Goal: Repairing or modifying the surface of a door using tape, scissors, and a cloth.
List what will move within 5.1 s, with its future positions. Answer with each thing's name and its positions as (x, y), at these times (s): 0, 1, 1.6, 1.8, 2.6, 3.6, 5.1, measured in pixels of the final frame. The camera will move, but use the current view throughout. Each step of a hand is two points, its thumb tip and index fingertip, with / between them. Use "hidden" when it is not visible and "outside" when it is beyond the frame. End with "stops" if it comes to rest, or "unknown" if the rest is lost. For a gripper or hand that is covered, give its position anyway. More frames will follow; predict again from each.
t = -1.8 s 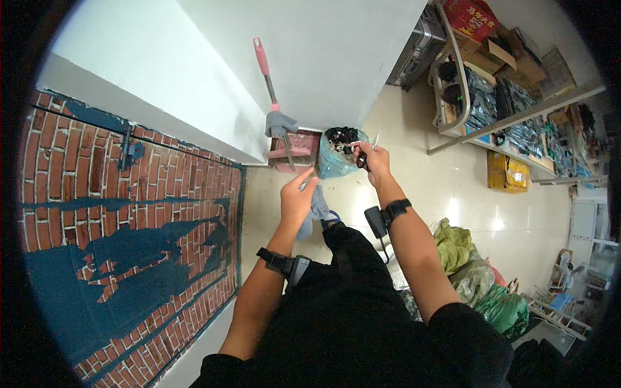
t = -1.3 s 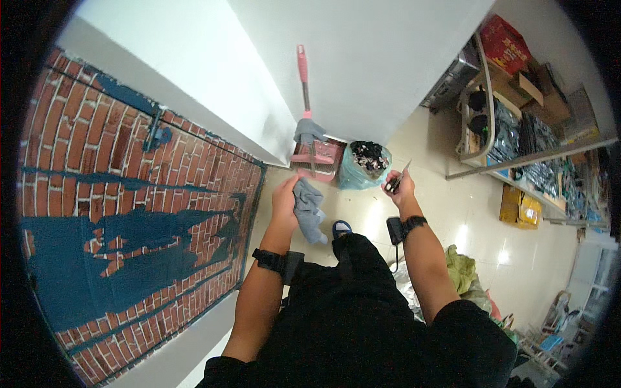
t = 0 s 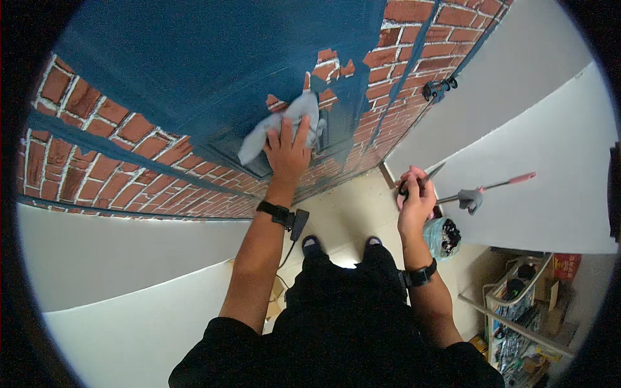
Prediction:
grey cloth: (278, 123) (280, 152) (303, 175) (303, 169) (213, 137) (282, 231) (305, 191)
black-handled scissors: (417, 182) (457, 157) (454, 169) (460, 177) (357, 184) (349, 154) (304, 133)
left hand: (295, 138)/(301, 115) (298, 161)/(284, 147) (316, 177)/(310, 173) (310, 177)/(311, 164) (231, 158)/(235, 154) (281, 189)/(282, 192) (297, 140)/(294, 125)
right hand: (411, 173)/(410, 166) (449, 151)/(446, 146) (449, 159)/(446, 157) (456, 167)/(453, 164) (360, 173)/(342, 173) (347, 160)/(345, 152) (304, 139)/(305, 130)

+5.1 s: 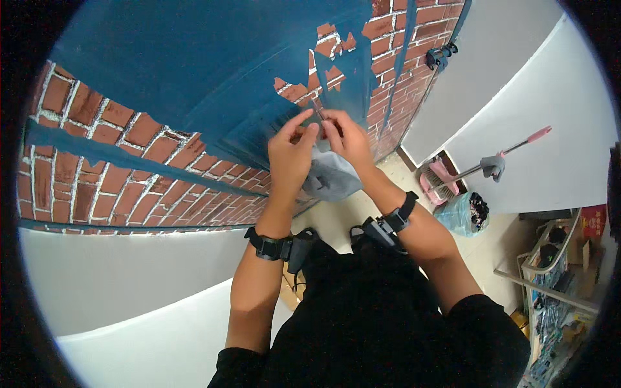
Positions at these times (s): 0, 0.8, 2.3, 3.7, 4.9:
grey cloth: (331, 176) (331, 183) (322, 187) (335, 197) (340, 200)
black-handled scissors: (320, 116) (317, 109) (311, 108) (319, 136) (324, 146)
left hand: (315, 123)/(309, 110) (317, 129)/(309, 104) (307, 131)/(308, 109) (330, 149)/(325, 134) (334, 154)/(331, 136)
right hand: (321, 123)/(321, 114) (318, 112)/(317, 104) (312, 113)/(312, 109) (314, 96)/(309, 114) (313, 100)/(303, 115)

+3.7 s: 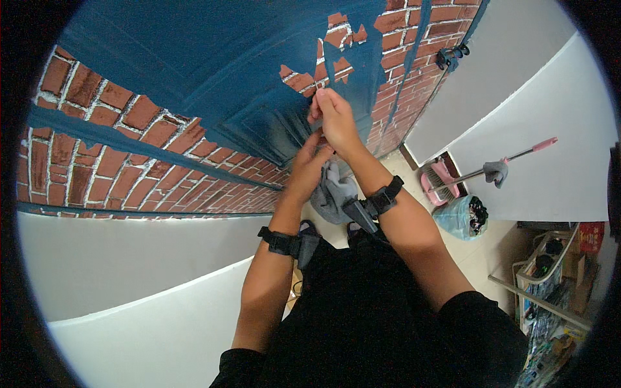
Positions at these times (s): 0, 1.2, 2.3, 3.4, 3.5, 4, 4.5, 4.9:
grey cloth: (334, 191) (339, 195) (339, 197) (337, 201) (334, 203) (330, 208) stops
black-handled scissors: (321, 128) (326, 139) (325, 140) (321, 136) (316, 135) (306, 138) (303, 141) (312, 142)
left hand: (332, 142)/(327, 127) (336, 147)/(333, 129) (335, 148)/(325, 131) (331, 156)/(315, 135) (329, 159)/(315, 137) (316, 160)/(307, 141) (314, 161)/(305, 143) (321, 161)/(305, 142)
right hand: (318, 87)/(313, 105) (317, 91)/(307, 106) (317, 92)/(307, 104) (318, 83)/(316, 98) (312, 80)/(316, 97) (329, 92)/(323, 95) (330, 96)/(335, 75) (327, 102)/(321, 108)

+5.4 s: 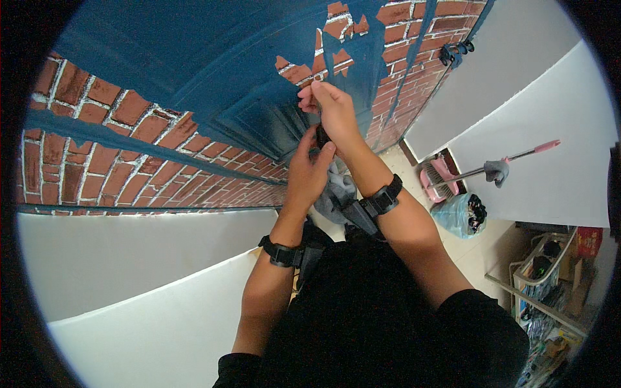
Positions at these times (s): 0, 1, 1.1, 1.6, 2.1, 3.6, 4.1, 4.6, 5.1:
grey cloth: (335, 192) (335, 192) (336, 192) (336, 191) (328, 207) (317, 213) stops
black-handled scissors: (321, 131) (322, 137) (323, 136) (323, 137) (311, 139) (295, 148) (296, 147) (299, 139) (286, 147)
left hand: (331, 140)/(318, 122) (329, 141)/(318, 125) (328, 141)/(320, 125) (328, 142)/(320, 128) (321, 161)/(308, 140) (301, 169)/(294, 147) (303, 169)/(293, 147) (305, 161)/(297, 141) (294, 167)/(287, 146)
right hand: (314, 80)/(299, 93) (309, 83)/(298, 94) (309, 83)/(298, 94) (310, 84)/(299, 97) (310, 88)/(317, 85) (320, 78)/(326, 71) (320, 78)/(329, 71) (330, 94)/(334, 80) (315, 107)/(311, 78)

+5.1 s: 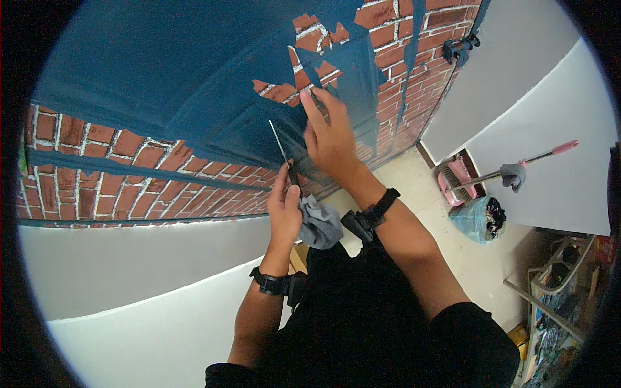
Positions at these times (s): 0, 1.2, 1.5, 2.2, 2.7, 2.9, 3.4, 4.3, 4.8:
grey cloth: (319, 223) (318, 97) (312, 124) (295, 143) (333, 136) (334, 141) (319, 206) (308, 172) (307, 170)
black-handled scissors: (286, 160) (231, 154) (239, 163) (304, 178) (282, 155) (282, 160) (316, 125) (299, 111) (296, 110)
left hand: (294, 181)/(288, 159) (245, 172)/(234, 137) (247, 176)/(246, 148) (297, 146)/(302, 141) (306, 156)/(303, 153) (307, 154)/(295, 137) (318, 203)/(314, 184) (300, 135)/(297, 127) (299, 129)/(295, 125)
right hand: (311, 120)/(301, 91) (302, 108)/(311, 87) (308, 132)/(304, 116) (293, 149)/(287, 131) (288, 161)/(293, 156) (288, 166)/(292, 157) (325, 118)/(316, 116) (303, 114)/(302, 113) (300, 113)/(300, 114)

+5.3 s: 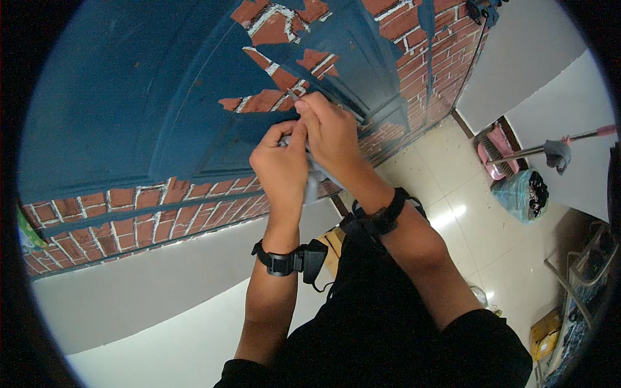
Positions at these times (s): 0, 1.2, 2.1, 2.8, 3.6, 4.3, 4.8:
grey cloth: (316, 175) (315, 182) (315, 185) (331, 192) stops
black-handled scissors: (296, 99) (296, 99) (296, 101) (297, 156) (290, 156) stops
left hand: (301, 124)/(299, 123) (300, 121)/(298, 122) (301, 126)/(300, 131) (307, 159)/(298, 157) (298, 159)/(290, 159) (299, 163)/(292, 162) (302, 164)/(296, 161)
right hand: (298, 105)/(301, 109) (296, 105)/(300, 109) (298, 107)/(301, 111) (316, 124)/(297, 100) (308, 111)/(293, 92) (312, 113)/(299, 94) (312, 111)/(301, 94)

